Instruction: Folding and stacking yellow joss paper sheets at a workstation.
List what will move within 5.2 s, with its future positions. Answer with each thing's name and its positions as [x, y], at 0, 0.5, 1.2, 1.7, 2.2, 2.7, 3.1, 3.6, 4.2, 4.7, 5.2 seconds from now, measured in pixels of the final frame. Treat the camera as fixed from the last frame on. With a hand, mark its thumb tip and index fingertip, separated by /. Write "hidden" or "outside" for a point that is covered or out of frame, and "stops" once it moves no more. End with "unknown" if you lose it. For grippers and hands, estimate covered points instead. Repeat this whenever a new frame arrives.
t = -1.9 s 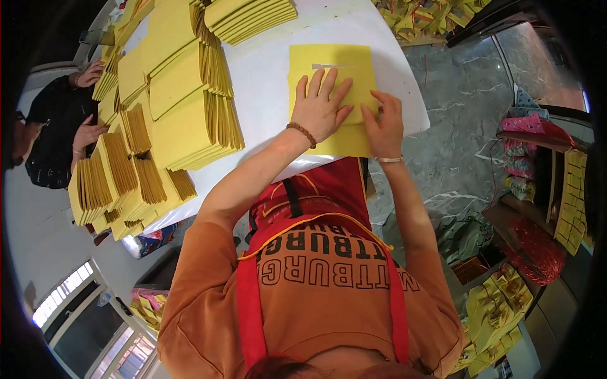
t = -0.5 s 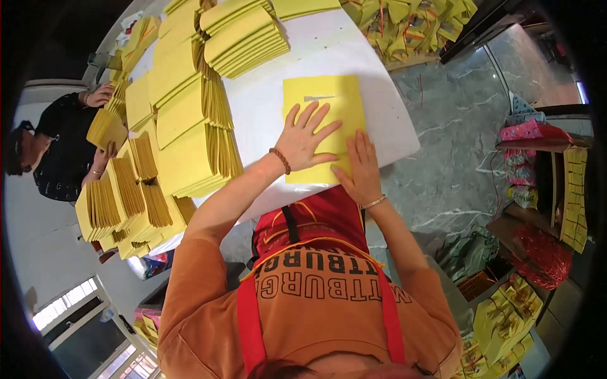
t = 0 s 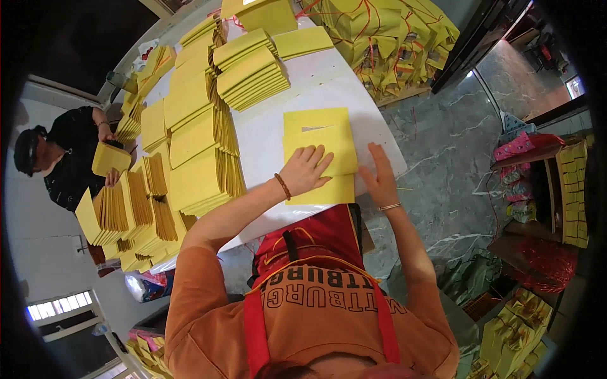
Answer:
bunch of yellow joss paper sheets: [322, 153] [319, 48] [310, 44] [307, 38] [305, 41] [302, 40] [303, 38] hidden hidden hidden hidden
left hand: [326, 179]/[332, 153] [303, 63]/[318, 45] [311, 58]/[316, 43] [314, 55]/[313, 41] [328, 44]/[314, 35] [326, 52]/[314, 36] [343, 47]/[333, 34] [324, 169]/[327, 161] [335, 149]/[332, 144] [324, 148]/[327, 152] [321, 145]/[326, 150]
right hand: [359, 170]/[369, 146] [363, 155]/[373, 141] [363, 158]/[370, 147] unknown

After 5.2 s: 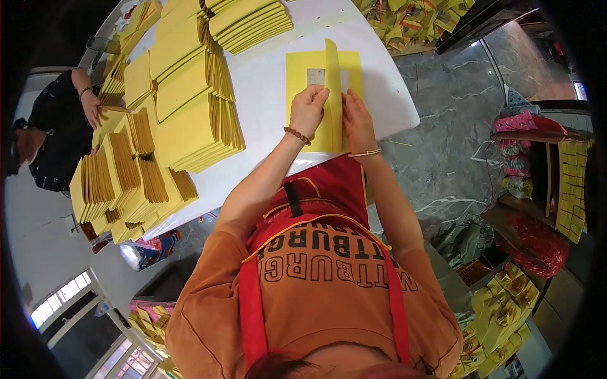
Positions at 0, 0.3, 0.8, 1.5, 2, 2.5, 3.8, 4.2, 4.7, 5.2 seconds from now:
left hand: [325, 90]/[330, 95] [327, 88]/[332, 93] [331, 92]/[334, 91] [332, 96]/[333, 89] [328, 96]/[319, 72] [332, 101]/[325, 79] [333, 101]/[331, 83] [328, 99]/[328, 85] [327, 99]/[327, 97] [334, 101]/[330, 83]
right hand: [346, 99]/[346, 87] [324, 119]/[334, 90] [322, 130]/[333, 95] [312, 139]/[338, 89] [309, 141]/[339, 92] stops

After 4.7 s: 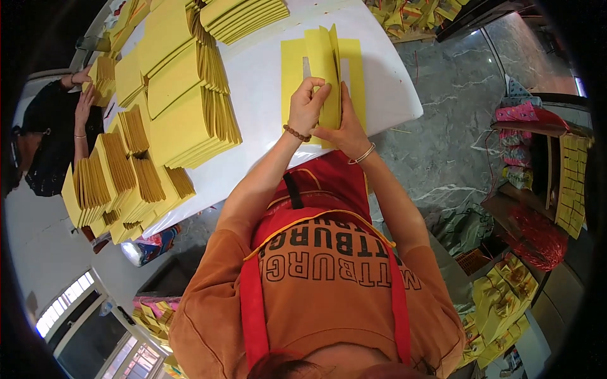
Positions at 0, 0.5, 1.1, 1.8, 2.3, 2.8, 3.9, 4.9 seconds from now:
left hand: [326, 88]/[326, 86] [333, 91]/[329, 72] [322, 82]/[316, 63] [327, 85]/[324, 68] [333, 92]/[329, 72] [325, 91]/[328, 73] stops

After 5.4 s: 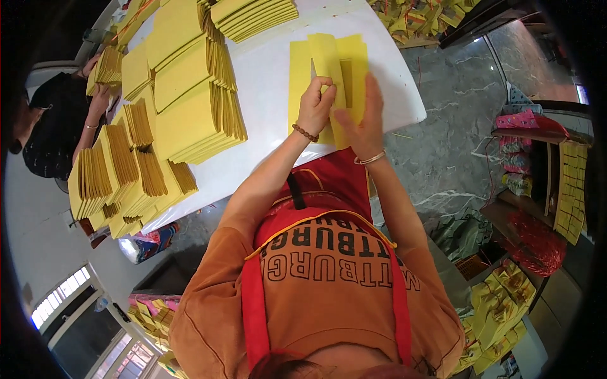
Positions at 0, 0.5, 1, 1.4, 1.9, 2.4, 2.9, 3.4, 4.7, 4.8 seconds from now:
bunch of yellow joss paper sheets: [324, 87] [327, 88] [335, 85] [340, 100] [334, 120] [335, 100] [331, 100] [331, 101] [338, 97] [340, 98]
left hand: [333, 88]/[332, 87] [334, 84]/[329, 68] [293, 70]/[294, 55] [308, 111]/[326, 100] [311, 142]/[321, 128] [309, 106]/[307, 101] [309, 104]/[289, 81] [340, 101]/[339, 75] [338, 122]/[343, 91] [339, 127]/[343, 96]
right hand: [331, 114]/[367, 76] [359, 87]/[351, 80] [359, 92]/[359, 80] [369, 106]/[366, 93] [364, 141]/[360, 127] [364, 112]/[367, 101] [361, 111]/[367, 97] [361, 111]/[367, 97] [327, 140]/[342, 111] [328, 140]/[343, 111]

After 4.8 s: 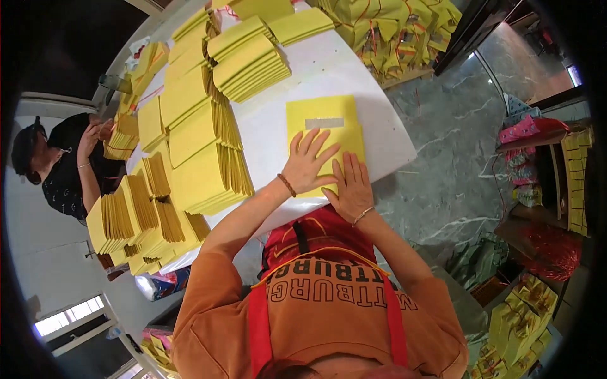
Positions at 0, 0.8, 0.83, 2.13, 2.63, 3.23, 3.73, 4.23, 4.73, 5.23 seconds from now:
bunch of yellow joss paper sheets: [327, 154] [338, 62] [333, 46] [296, 20] [300, 22] [308, 24] hidden hidden hidden hidden
left hand: [335, 177]/[336, 148] [313, 90]/[325, 70] [312, 70]/[323, 51] [312, 34]/[313, 28] [314, 37]/[311, 20] [333, 150]/[337, 144] [334, 149]/[336, 145] [331, 137]/[333, 140] [324, 135]/[328, 140] [326, 136]/[327, 130]
right hand: [326, 190]/[337, 162] [370, 145]/[376, 133] [370, 145]/[376, 134] unknown

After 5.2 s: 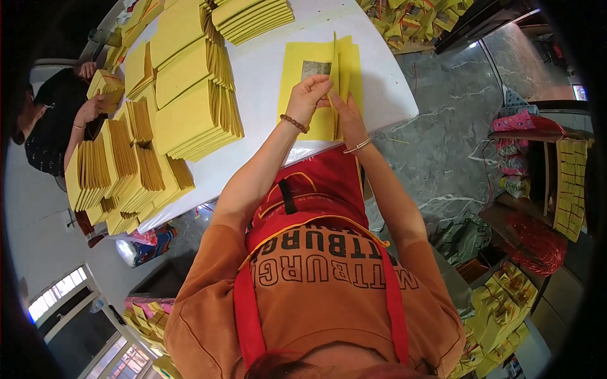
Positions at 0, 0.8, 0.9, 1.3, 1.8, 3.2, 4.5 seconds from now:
left hand: [327, 81]/[329, 78] [340, 91]/[337, 75] [333, 88]/[330, 73] [346, 91]/[335, 73] [343, 92]/[334, 75] [347, 93]/[332, 73] [337, 83]/[331, 68]
right hand: [333, 93]/[329, 83] [318, 122]/[329, 87] [319, 121]/[329, 87] [315, 125]/[331, 86] [317, 124]/[333, 85] [330, 108]/[339, 87] [320, 118]/[335, 84]

